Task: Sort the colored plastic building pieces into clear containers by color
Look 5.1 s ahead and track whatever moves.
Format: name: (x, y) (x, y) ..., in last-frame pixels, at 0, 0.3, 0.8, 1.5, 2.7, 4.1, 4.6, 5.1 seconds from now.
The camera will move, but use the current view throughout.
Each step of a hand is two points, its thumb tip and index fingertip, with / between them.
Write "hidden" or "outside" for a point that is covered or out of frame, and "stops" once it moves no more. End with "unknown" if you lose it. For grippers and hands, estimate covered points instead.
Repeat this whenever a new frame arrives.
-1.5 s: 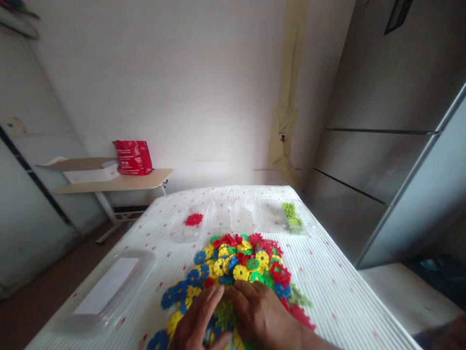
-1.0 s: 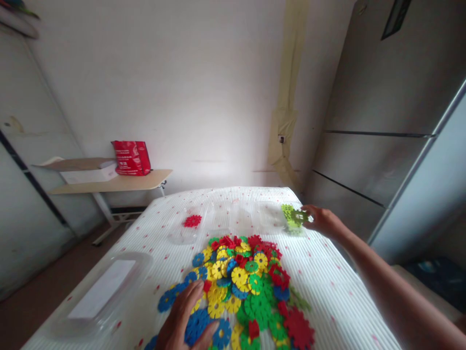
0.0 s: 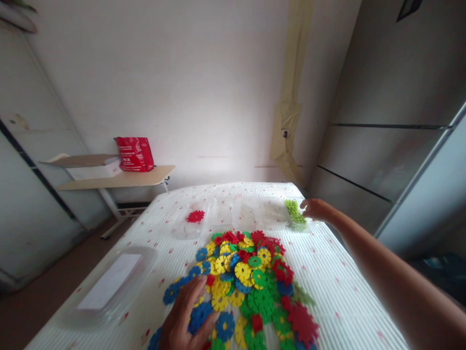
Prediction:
lime green building piece: (302, 296) (302, 296) hidden hidden (263, 261) (287, 347) (243, 318) (273, 262)
left hand: (210, 310)/(204, 281) (202, 304)/(202, 280) (175, 291)/(174, 276) (174, 285)/(182, 274) (248, 282)/(253, 247) outside/(196, 294) (205, 309)/(202, 271) (177, 291)/(183, 275)
right hand: (305, 215)/(300, 211) (308, 250)/(303, 252) (298, 295)/(286, 269) (249, 291)/(239, 273) (267, 272)/(265, 265) outside/(284, 326) (258, 338)/(244, 317) (278, 269)/(272, 257)

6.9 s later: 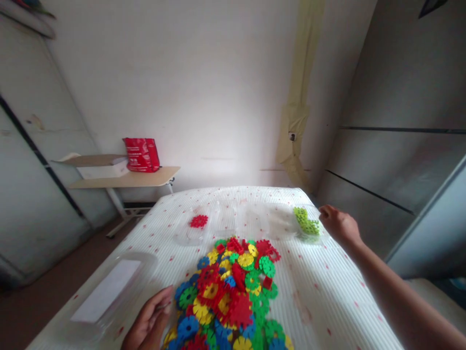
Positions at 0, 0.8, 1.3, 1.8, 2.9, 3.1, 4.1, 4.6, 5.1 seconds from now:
red solid square piece: (267, 251) (267, 251) (267, 251) (267, 251) (265, 251) (260, 248) (221, 277) stops
left hand: (170, 304)/(170, 293) (170, 301)/(172, 290) (171, 300)/(175, 289) (173, 297)/(176, 287) (205, 284)/(207, 269) (200, 284)/(207, 272) (205, 281)/(215, 274) (205, 284)/(218, 276) (206, 285)/(216, 268)
right hand: (325, 215)/(320, 213) (278, 263)/(271, 251) (276, 269)/(268, 264) (280, 259)/(278, 262) (267, 253)/(270, 248) (266, 254)/(261, 241) (228, 287)/(225, 270) (233, 293)/(223, 272) (236, 291)/(228, 259)

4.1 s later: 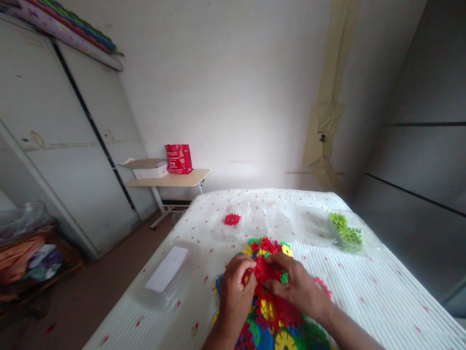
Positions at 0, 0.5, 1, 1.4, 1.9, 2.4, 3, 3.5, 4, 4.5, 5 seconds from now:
red solid square piece: (264, 270) (265, 273) (265, 272) (265, 272) (263, 270) (239, 239) (222, 230) (224, 234) stops
red square frame piece: (250, 281) (250, 281) (250, 281) (250, 281) (250, 281) (250, 281) (250, 281) (250, 281) (250, 281) (251, 283) (266, 305)
left hand: (247, 272)/(257, 268) (249, 275)/(261, 269) (249, 276)/(258, 261) (260, 273)/(258, 261) (260, 273)/(258, 266) (216, 249)/(219, 246) (197, 251)/(199, 252) (199, 252)/(201, 253) (205, 252)/(207, 251) (212, 252)/(213, 252) (212, 253)/(213, 253)
right hand: (270, 281)/(265, 265) (274, 287)/(264, 267) (277, 287)/(267, 256) (276, 282)/(262, 257) (271, 277)/(261, 254) (249, 247)/(245, 228) (228, 237)/(227, 227) (225, 229)/(227, 224) (229, 220)/(226, 218) (255, 298)/(246, 276) (270, 316)/(262, 292)

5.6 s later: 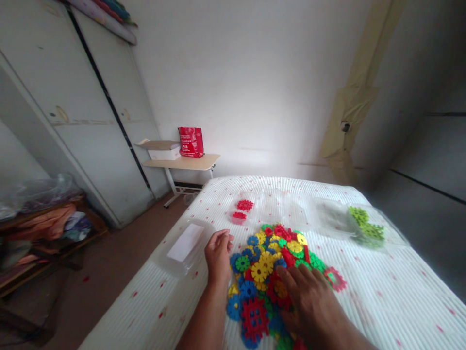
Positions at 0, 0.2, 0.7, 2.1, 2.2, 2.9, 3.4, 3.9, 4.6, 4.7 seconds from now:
red square frame piece: (280, 289) (280, 288) (242, 207) (239, 214) stops
left hand: (229, 232)/(228, 233) (228, 232)/(228, 233) (224, 232)/(225, 232) (231, 235)/(231, 234) (235, 236)/(235, 235) (235, 238)/(235, 235) (238, 238)/(238, 236) (247, 242)/(249, 239) (277, 235)/(285, 228) (277, 235)/(287, 229)
right hand: (288, 303)/(275, 270) (290, 299)/(276, 270) (244, 216)/(245, 203) (335, 272)/(327, 270) (343, 282)/(334, 277) (343, 274)/(338, 272) stops

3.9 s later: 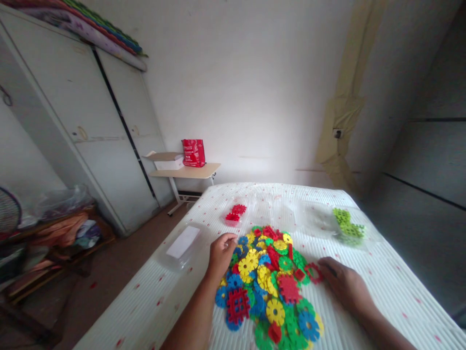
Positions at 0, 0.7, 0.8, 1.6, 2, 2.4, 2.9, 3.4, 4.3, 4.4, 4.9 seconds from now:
red toothed building piece: (268, 231) hidden hidden (266, 233) (262, 235) (262, 237) (238, 211) (235, 215) hidden hidden hidden
left hand: (236, 240)/(238, 238) (264, 235)/(273, 228) (265, 235)/(274, 230) (263, 235)/(270, 232) (259, 238)/(267, 234) (257, 239)/(264, 235) (236, 209)/(239, 203) (232, 237)/(237, 235) (221, 250)/(225, 248) stops
right hand: (321, 266)/(318, 268) (322, 265)/(318, 269) (322, 265)/(318, 270) (321, 265)/(317, 268) (322, 265)/(317, 269) (321, 265)/(318, 269) (322, 265)/(318, 270) (322, 265)/(318, 269) (275, 237)/(277, 236) (276, 237)/(278, 235) (282, 239)/(279, 237)

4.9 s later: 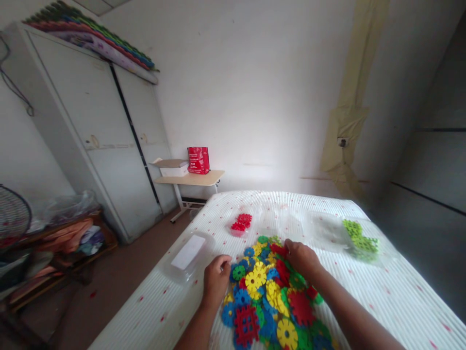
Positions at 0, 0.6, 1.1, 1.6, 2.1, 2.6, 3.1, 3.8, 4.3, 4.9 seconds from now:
red toothed square piece: (280, 250) (288, 243) (285, 249) (260, 226) (240, 219) stops
left hand: (227, 262)/(232, 260) (228, 262)/(232, 260) (227, 262)/(232, 260) (227, 262)/(231, 261) (226, 263)/(232, 260) (226, 264)/(231, 261) (242, 286)/(244, 280) (244, 283)/(251, 267) (245, 282)/(252, 273) (249, 284)/(255, 274)
right hand: (289, 251)/(286, 249) (299, 250)/(297, 248) (294, 256)/(293, 250) (268, 233)/(268, 228) (242, 220)/(246, 212) (294, 256)/(296, 260) (317, 281)/(322, 289) stops

